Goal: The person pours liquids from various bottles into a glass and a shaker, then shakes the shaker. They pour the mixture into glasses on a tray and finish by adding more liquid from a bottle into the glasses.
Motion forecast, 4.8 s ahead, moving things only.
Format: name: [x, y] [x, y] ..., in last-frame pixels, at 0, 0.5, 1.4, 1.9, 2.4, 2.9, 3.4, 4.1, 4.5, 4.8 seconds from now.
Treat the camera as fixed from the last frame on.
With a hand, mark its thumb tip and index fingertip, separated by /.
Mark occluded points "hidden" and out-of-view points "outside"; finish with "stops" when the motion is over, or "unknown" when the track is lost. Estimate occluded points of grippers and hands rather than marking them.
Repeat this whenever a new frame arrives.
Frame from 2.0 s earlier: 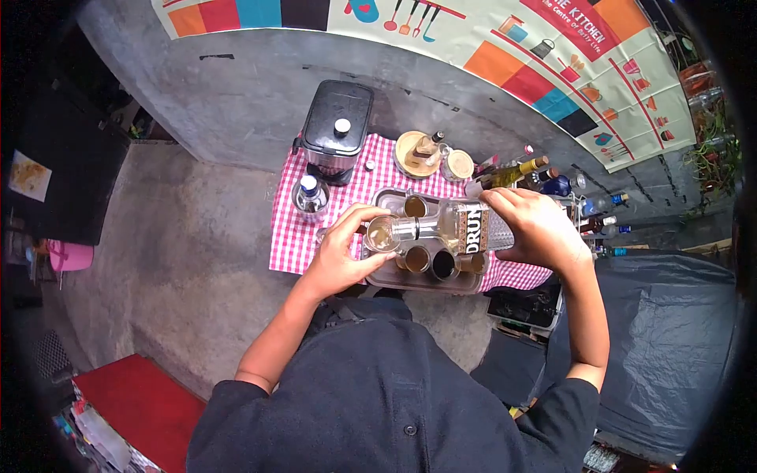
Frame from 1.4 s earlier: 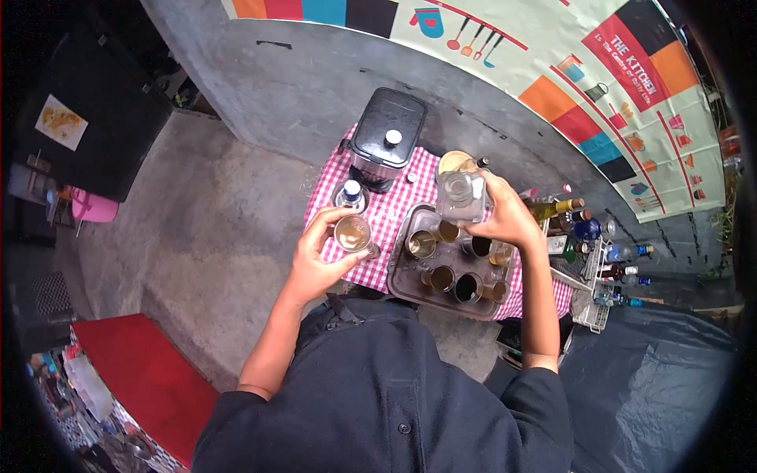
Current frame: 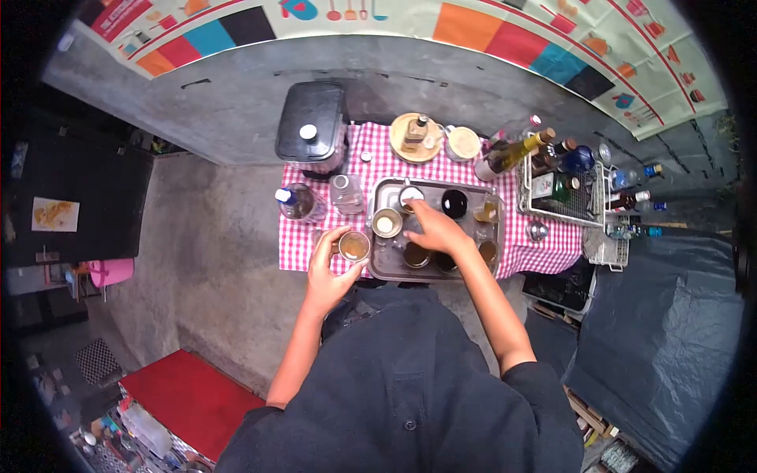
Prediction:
small clear shot glass: [354, 246] [380, 236] [380, 267] [314, 272] [262, 267] [251, 252] [251, 247] [332, 237] [413, 242] [455, 244]
flat glass flask of amber liquor: [330, 242] [330, 242] [330, 242] [330, 242] [327, 242] [334, 233] [342, 243] [408, 233] [476, 232] [512, 231]
left hand: [364, 261]/[348, 228] [389, 242]/[372, 224] [397, 272]/[376, 252] [327, 278]/[310, 258] [273, 275]/[260, 254] [260, 263]/[248, 239] [260, 261]/[249, 231] [339, 260]/[333, 214] [418, 268]/[415, 219] [459, 268]/[458, 222]
right hand: [408, 235]/[408, 200] [470, 261]/[476, 226] [487, 261]/[487, 230] [381, 284]/[384, 253] [336, 260]/[343, 222] [332, 246]/[339, 231] [343, 254]/[359, 220] [395, 251]/[409, 212] [464, 242]/[470, 203] [504, 234]/[506, 203]

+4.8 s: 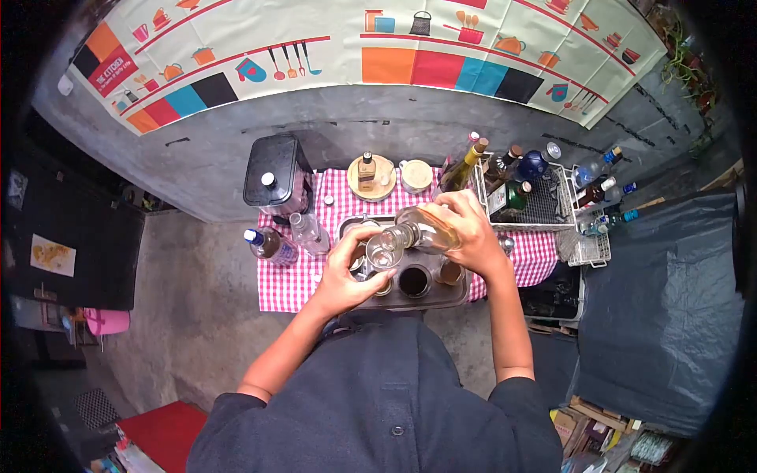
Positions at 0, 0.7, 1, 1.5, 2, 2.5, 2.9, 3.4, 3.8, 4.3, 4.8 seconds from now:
small clear shot glass: [383, 252] [418, 261] [409, 266] [367, 270] [351, 263] [350, 261] [345, 264] [284, 283] [230, 295] [220, 300] [229, 291]
flat glass flask of amber liquor: [431, 229] [463, 221] [457, 220] [415, 220] [394, 213] [394, 210] [385, 220] [322, 260] [292, 280] [300, 275] [302, 279]
left hand: [392, 274]/[382, 231] [430, 280]/[415, 241] [423, 285]/[408, 245] [379, 291]/[368, 246] [359, 287]/[351, 241] [358, 280]/[351, 244] [353, 288]/[345, 245] [295, 304]/[279, 265] [242, 309]/[226, 281] [231, 313]/[216, 285] [240, 306]/[226, 276]
right hand: [435, 238]/[424, 207] [475, 217]/[460, 196] [470, 211]/[451, 194] [443, 212]/[418, 192] [423, 209]/[400, 186] [425, 203]/[401, 179] [419, 213]/[392, 190] [335, 275]/[328, 241] [298, 294]/[298, 271] [299, 289]/[302, 269] [315, 294]/[319, 266]

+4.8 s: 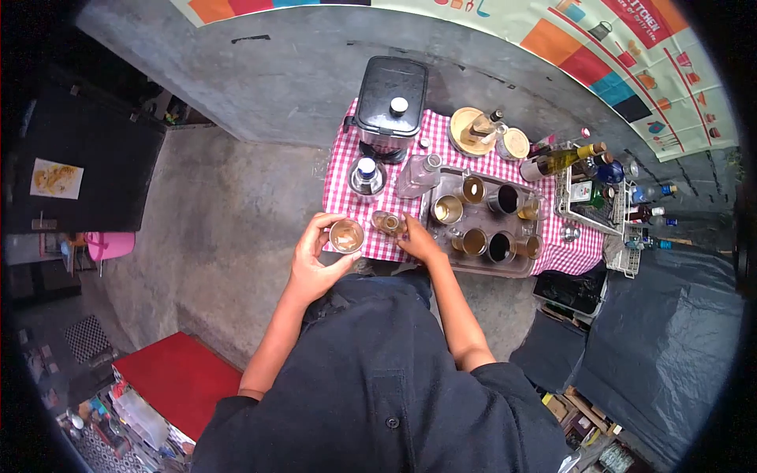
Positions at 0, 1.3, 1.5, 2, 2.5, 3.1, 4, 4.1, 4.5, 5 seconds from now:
small clear shot glass: [345, 235] [445, 222] [445, 220] [454, 211] [429, 233] [362, 236] [326, 234] [328, 234] [369, 231] [483, 229]
flat glass flask of amber liquor: [389, 223] [385, 222] [385, 222] [385, 222] [385, 222] [385, 222] [390, 222] [394, 223] [442, 222] [557, 222]
left hand: [358, 257]/[344, 216] [453, 231]/[442, 209] [453, 227]/[443, 204] [460, 219]/[445, 190] [445, 245]/[424, 209] [378, 248]/[365, 218] [336, 247]/[330, 217] [339, 247]/[333, 217] [379, 248]/[375, 214] [485, 255]/[491, 210]
right hand: [397, 242]/[404, 211] [497, 245]/[500, 214] [496, 245]/[499, 215] [497, 244]/[501, 213] [498, 245]/[502, 215] [412, 253]/[412, 211] [387, 239]/[388, 222] [391, 240]/[392, 225] [428, 241]/[435, 219] [543, 228]/[562, 199]

